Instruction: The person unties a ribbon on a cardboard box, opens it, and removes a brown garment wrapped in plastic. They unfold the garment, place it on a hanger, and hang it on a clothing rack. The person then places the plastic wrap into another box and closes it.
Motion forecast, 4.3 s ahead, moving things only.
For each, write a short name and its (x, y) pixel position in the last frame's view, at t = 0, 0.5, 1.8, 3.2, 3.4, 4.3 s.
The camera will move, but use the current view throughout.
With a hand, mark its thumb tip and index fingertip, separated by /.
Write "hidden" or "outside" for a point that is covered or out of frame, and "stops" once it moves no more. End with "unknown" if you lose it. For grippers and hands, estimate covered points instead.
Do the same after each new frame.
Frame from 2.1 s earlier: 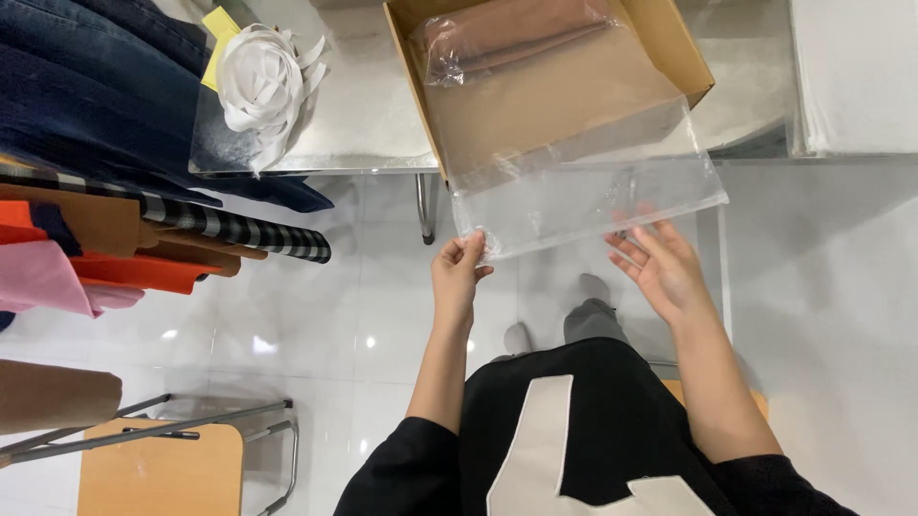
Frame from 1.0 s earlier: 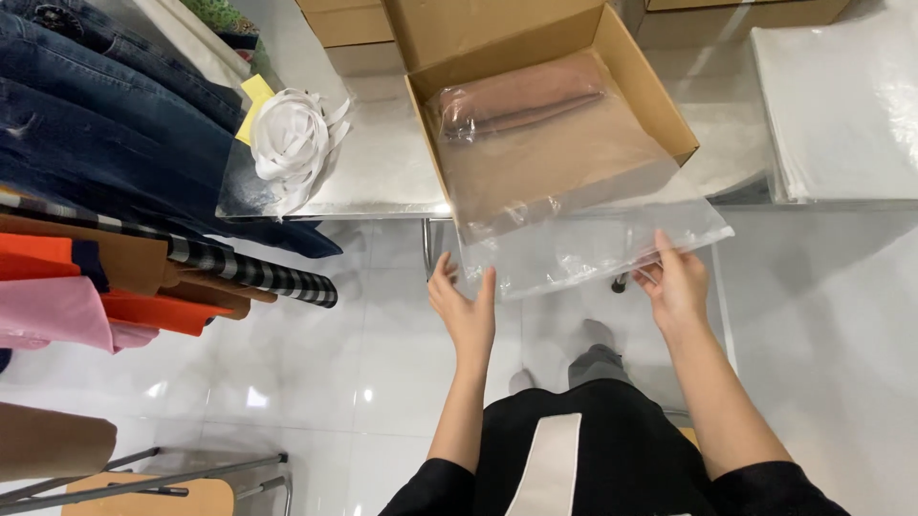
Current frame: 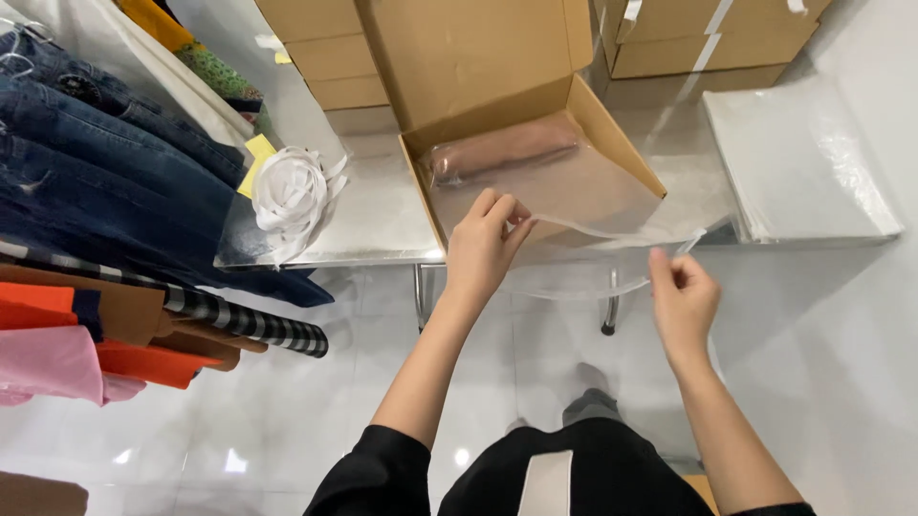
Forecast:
clear plastic bag: (559, 215) (548, 195) (596, 170) (591, 146) (585, 150) (521, 112)
brown long-sleeved shirt: (505, 149) (505, 149) (502, 117) (541, 95) (540, 108) (583, 81)
left hand: (530, 225)/(520, 221) (531, 186)/(515, 182) (469, 97)/(455, 90) (443, 109)/(451, 111) (436, 106)/(445, 108) (370, 110)/(379, 108)
right hand: (656, 254)/(656, 280) (504, 187)/(512, 150) (503, 128)/(485, 116) (531, 126)/(509, 124) (536, 129)/(520, 126) (589, 89)/(571, 81)

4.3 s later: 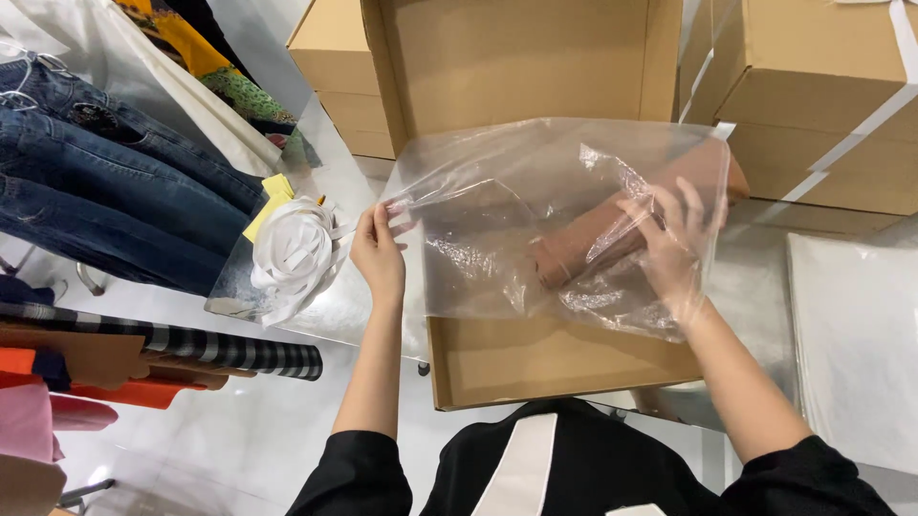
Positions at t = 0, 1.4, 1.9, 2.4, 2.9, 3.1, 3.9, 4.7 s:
clear plastic bag: (559, 222) (557, 242) (532, 314) stops
brown long-sleeved shirt: (638, 222) (781, 288) (670, 418) outside outside outside outside outside
left hand: (379, 207)/(392, 202) (416, 227)/(392, 200) (546, 378)/(552, 357) (547, 492)/(556, 459) outside/(635, 495) outside outside outside/(626, 509)
right hand: (647, 214)/(626, 204) (765, 290)/(795, 289) (653, 423)/(690, 404) outside/(617, 481) outside/(680, 509) outside outside outside/(663, 503)

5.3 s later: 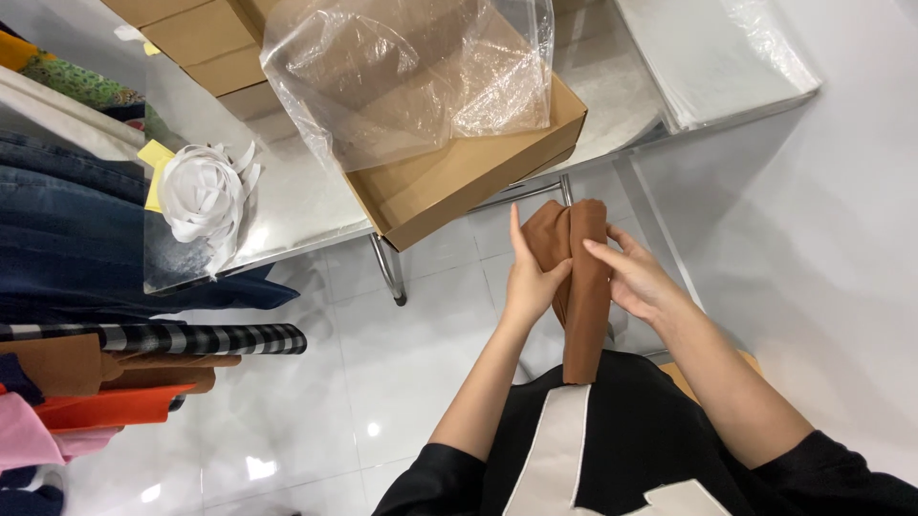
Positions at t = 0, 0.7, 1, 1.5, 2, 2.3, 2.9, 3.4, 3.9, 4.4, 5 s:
brown long-sleeved shirt: (578, 287) (581, 279) (590, 285) (587, 285) (592, 289) (588, 289) (553, 263) (509, 286) (378, 348) (162, 384) outside
left hand: (570, 264)/(516, 209) (577, 265)/(582, 266) (617, 263)/(592, 260) (578, 268)/(604, 235) (610, 265)/(624, 247) (584, 245)/(580, 229) (576, 242)/(569, 233) (389, 268)/(391, 265) (236, 371)/(239, 380) (9, 463)/outside outside
right hand: (586, 244)/(596, 227) (604, 225)/(585, 230) (614, 218)/(578, 225) (605, 218)/(577, 232) (618, 208)/(572, 234) (647, 206)/(600, 209) (575, 259)/(574, 239) (593, 208)/(585, 197) (428, 255)/(421, 245) (155, 279)/(158, 280) (38, 381)/(31, 375)

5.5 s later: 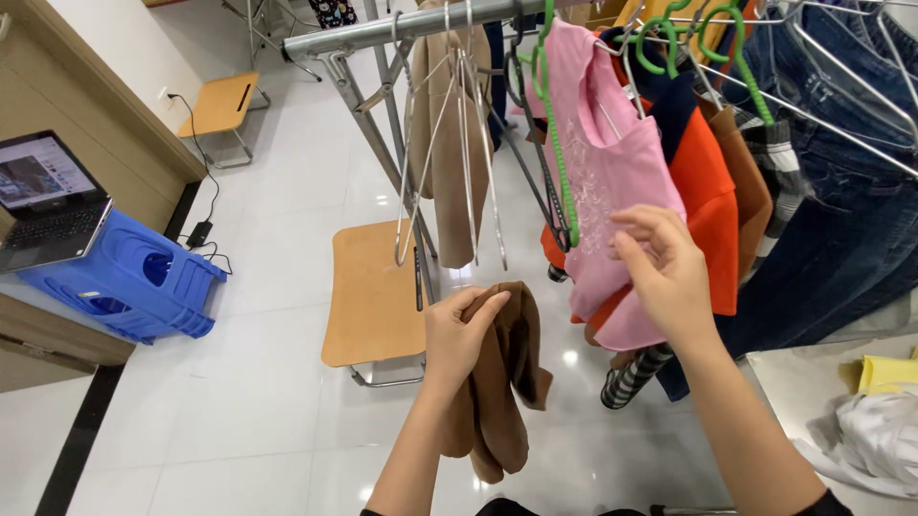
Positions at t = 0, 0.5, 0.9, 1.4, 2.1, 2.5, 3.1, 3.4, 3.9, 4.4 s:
brown long-sleeved shirt: (498, 373) (469, 347) (505, 342) (563, 374) (603, 349) (606, 349) (605, 360) (589, 363) stops
green plastic hanger: (556, 136) (556, 132) (586, 118) (691, 209) (737, 245) (757, 222) (670, 309) (657, 273) (665, 309) (706, 196)
left hand: (504, 295)/(502, 302) (471, 280)/(469, 290) (505, 289)/(503, 293) (566, 288)/(570, 292) (609, 269)/(598, 289) (620, 271)/(608, 291) (606, 293)/(606, 293) (611, 287)/(612, 290) (558, 295)/(563, 296) (531, 287)/(533, 298)
right hand: (622, 235)/(614, 216) (546, 146)/(547, 137) (585, 137)/(581, 125) (707, 237)/(719, 215) (859, 264)/(818, 263) (835, 271)/(824, 314) (737, 284)/(744, 320) (705, 277)/(713, 310) (728, 272)/(743, 281) (825, 189)/(806, 200)

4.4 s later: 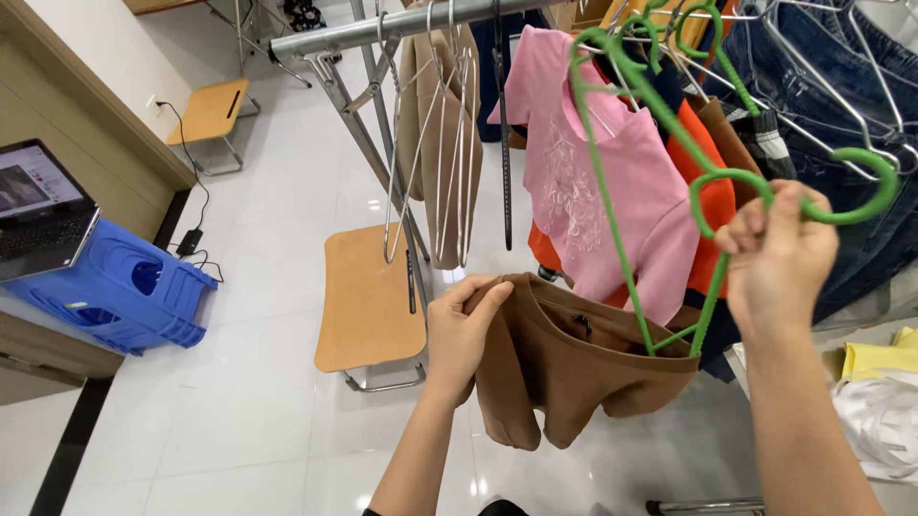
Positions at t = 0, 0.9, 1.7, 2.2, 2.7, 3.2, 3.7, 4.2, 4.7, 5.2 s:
brown long-sleeved shirt: (567, 361) (439, 360) (433, 357) (420, 356) (425, 352) (433, 356) (446, 364) (493, 387) (507, 403) (512, 371)
green plastic hanger: (674, 193) (547, 110) (570, 225) stops
silver wire hanger: hidden (403, 150) (403, 150) (437, 153) (410, 136) (426, 134) (449, 235) (677, 330) (566, 335) (624, 348)
left hand: (506, 287)/(509, 297) (442, 285)/(447, 287) (426, 279)/(433, 286) (422, 276)/(427, 283) (427, 271)/(433, 281) (425, 275)/(430, 287) (456, 288)/(462, 292) (507, 329)/(508, 324) (494, 326)/(496, 321) (472, 322)/(469, 324)
right hand: (787, 183)/(769, 194) (565, 43)/(607, 15) (498, 77)/(488, 47) (470, 104)/(474, 78) (438, 116)/(430, 88) (437, 87)/(426, 59) (528, 192)/(513, 188) (691, 274)/(685, 318) (607, 332)/(597, 359) (667, 316)/(655, 347)

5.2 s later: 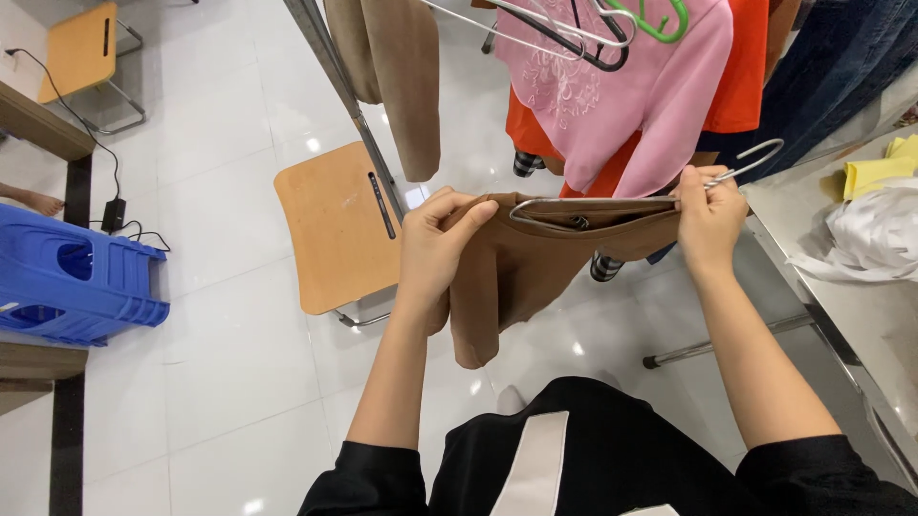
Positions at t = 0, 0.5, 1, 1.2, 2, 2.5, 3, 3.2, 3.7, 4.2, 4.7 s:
brown long-sleeved shirt: (538, 258) (556, 255) (592, 270) (585, 277) (533, 268) (565, 268) (674, 310) (716, 335) (736, 280) (709, 161) (645, 50)
green plastic hanger: (657, 17) (657, 17) (657, 17) (657, 17) (657, 17) (657, 17) (657, 17) (657, 17) outside outside outside
silver wire hanger: (660, 205) (667, 189) (606, 208) (588, 212) (521, 208) (570, 200) (658, 193) (697, 186) (715, 128) outside outside
left hand: (497, 206)/(493, 210) (486, 210)/(488, 215) (513, 228)/(503, 224) (524, 223)/(515, 218) (443, 209)/(442, 211) (491, 197)/(488, 199) (585, 159)/(584, 151) (636, 112)/(642, 88) (630, 43)/(627, 39) (581, 53)/(583, 49) (566, 76)/(569, 69)
right hand: (688, 168)/(676, 205) (694, 151)/(682, 188) (605, 167)/(617, 203) (583, 177)/(593, 207) (660, 247)/(662, 229) (677, 230)/(671, 219) (776, 300)/(743, 284) (822, 306)/(790, 284) (848, 252)/(808, 217) (789, 88)/(755, 55) outside

